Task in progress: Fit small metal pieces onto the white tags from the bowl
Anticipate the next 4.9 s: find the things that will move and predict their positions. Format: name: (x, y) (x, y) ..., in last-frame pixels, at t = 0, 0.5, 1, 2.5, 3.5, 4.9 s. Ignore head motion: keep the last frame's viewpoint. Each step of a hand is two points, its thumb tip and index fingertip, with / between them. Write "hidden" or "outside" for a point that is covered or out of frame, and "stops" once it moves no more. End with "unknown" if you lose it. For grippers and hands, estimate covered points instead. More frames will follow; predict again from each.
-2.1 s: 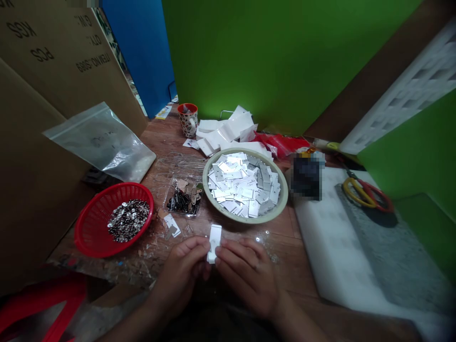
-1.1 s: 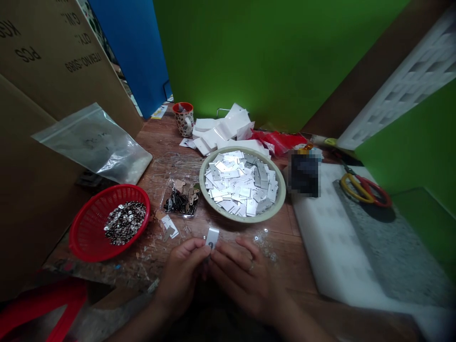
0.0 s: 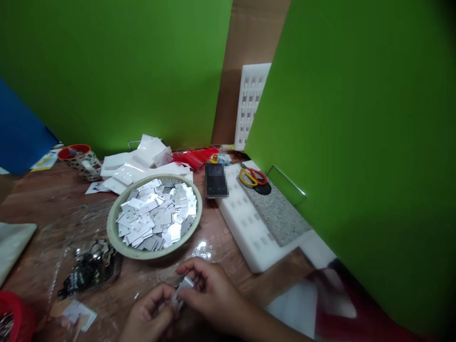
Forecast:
white tag with metal clip: (184, 288) hidden hidden (284, 236) stops
right hand: (183, 294)/(177, 274) (258, 207)/(261, 194) (235, 250)/(229, 240) (293, 232)/(287, 224) (303, 232)/(300, 224) (150, 298)/(143, 301)

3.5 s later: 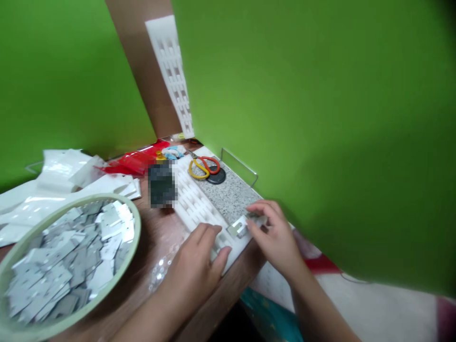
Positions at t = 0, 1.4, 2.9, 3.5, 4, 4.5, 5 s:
white rectangular tag: hidden hidden (91, 303) (100, 313) (107, 317) (117, 320) (110, 332)
left hand: (223, 249)/(225, 236) outside (76, 297)/(74, 299) (99, 316)/(105, 299) (107, 319)/(113, 304) (114, 321)/(120, 311) (97, 324)/(107, 326)
right hand: (252, 220)/(248, 212) outside (115, 306)/(114, 307) (117, 311)/(120, 309) (123, 310)/(124, 308) (132, 313)/(124, 318) (138, 316)/(131, 326)

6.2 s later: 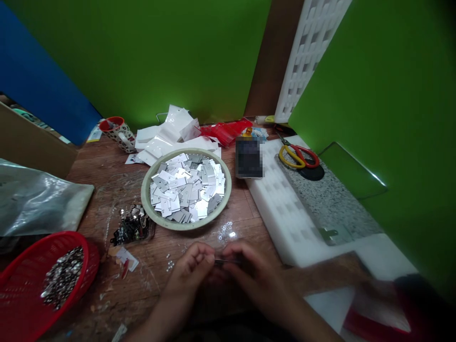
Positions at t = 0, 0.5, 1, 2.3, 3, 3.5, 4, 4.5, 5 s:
white rectangular tag: (225, 258) (211, 255) (215, 246) (165, 279) (139, 279) (178, 264) (214, 249) (240, 246) (237, 244)
small dark metal clip: hidden hidden hidden hidden hidden hidden (224, 251) (244, 259) (236, 259)
left hand: (216, 256)/(220, 263) (210, 255)/(206, 267) (218, 251)/(213, 258) (174, 272)/(169, 287) (146, 275)/(147, 285) unknown
right hand: (228, 263)/(222, 260) (244, 228)/(237, 227) (233, 233)/(231, 236) (176, 264)/(166, 258) (119, 229)/(124, 226) unknown

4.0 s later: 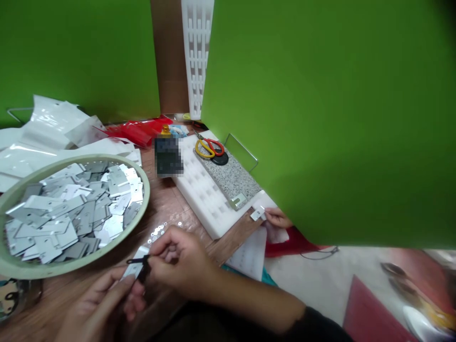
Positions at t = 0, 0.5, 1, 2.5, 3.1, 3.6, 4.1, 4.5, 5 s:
white rectangular tag: (136, 265) (160, 249) (158, 248) (168, 240) (175, 242) (176, 238) (174, 246) (191, 232) (211, 216)
small dark metal clip: (140, 263) (163, 260) (158, 263) (169, 248) (175, 252) (174, 244) hidden hidden hidden
left hand: (138, 281)/(135, 278) (157, 255)/(160, 255) (157, 252)/(161, 252) (169, 246)/(172, 247) (172, 253)/(168, 249) unknown
right hand: (148, 265)/(152, 255) (176, 264)/(167, 264) (175, 265)/(163, 264) (171, 246)/(178, 247) (171, 253)/(184, 245) (171, 248)/(181, 245) (188, 246)/(174, 241) (190, 252)/(179, 254) (222, 214)/(219, 216)

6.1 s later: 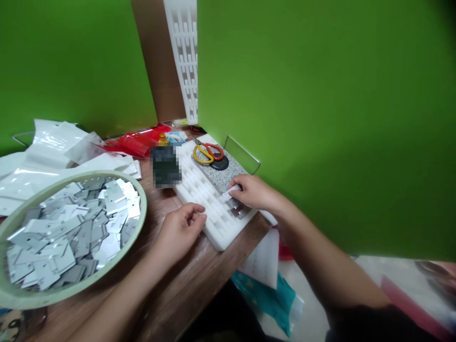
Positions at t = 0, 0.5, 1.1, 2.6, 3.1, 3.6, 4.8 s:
white rectangular tag: (229, 195) (228, 195) (227, 195) (189, 261) (161, 267) (157, 272) (141, 289)
left hand: (208, 215)/(206, 213) (209, 216)/(209, 214) (213, 212)/(212, 210) (190, 255)/(189, 261) (159, 270)/(154, 278) (152, 277)/(149, 286) (137, 291)/(133, 304)
right hand: (233, 191)/(230, 192) (231, 192)/(230, 186) (230, 192)/(231, 189) (209, 264)/(191, 263) (176, 264)/(162, 245) (154, 274)/(152, 258) (152, 292)/(127, 301)

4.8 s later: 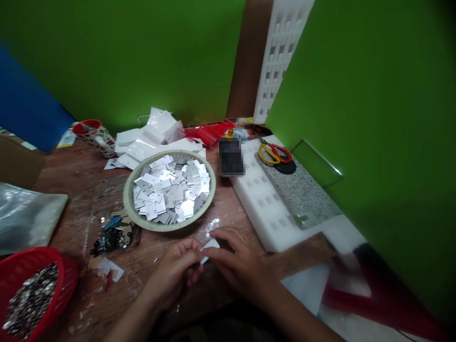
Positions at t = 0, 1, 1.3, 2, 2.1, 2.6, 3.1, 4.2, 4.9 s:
white rectangular tag: (209, 249) (248, 245) (240, 243) (229, 246) (229, 246) (228, 245) (227, 245) (234, 245) (229, 248)
left hand: (206, 249)/(201, 257) (248, 246)/(243, 255) (240, 244)/(235, 254) (228, 245)/(224, 255) (227, 244)/(224, 255) (227, 245)/(223, 256) (227, 246)/(223, 255) (234, 248)/(227, 259) (229, 251)/(222, 262)
right hand: (218, 255)/(203, 252) (252, 245)/(249, 246) (243, 243)/(238, 241) (234, 245)/(231, 248) (233, 246)/(230, 248) (232, 245)/(230, 247) (233, 244)/(228, 243) (238, 249)/(236, 248) (233, 250)/(229, 250)

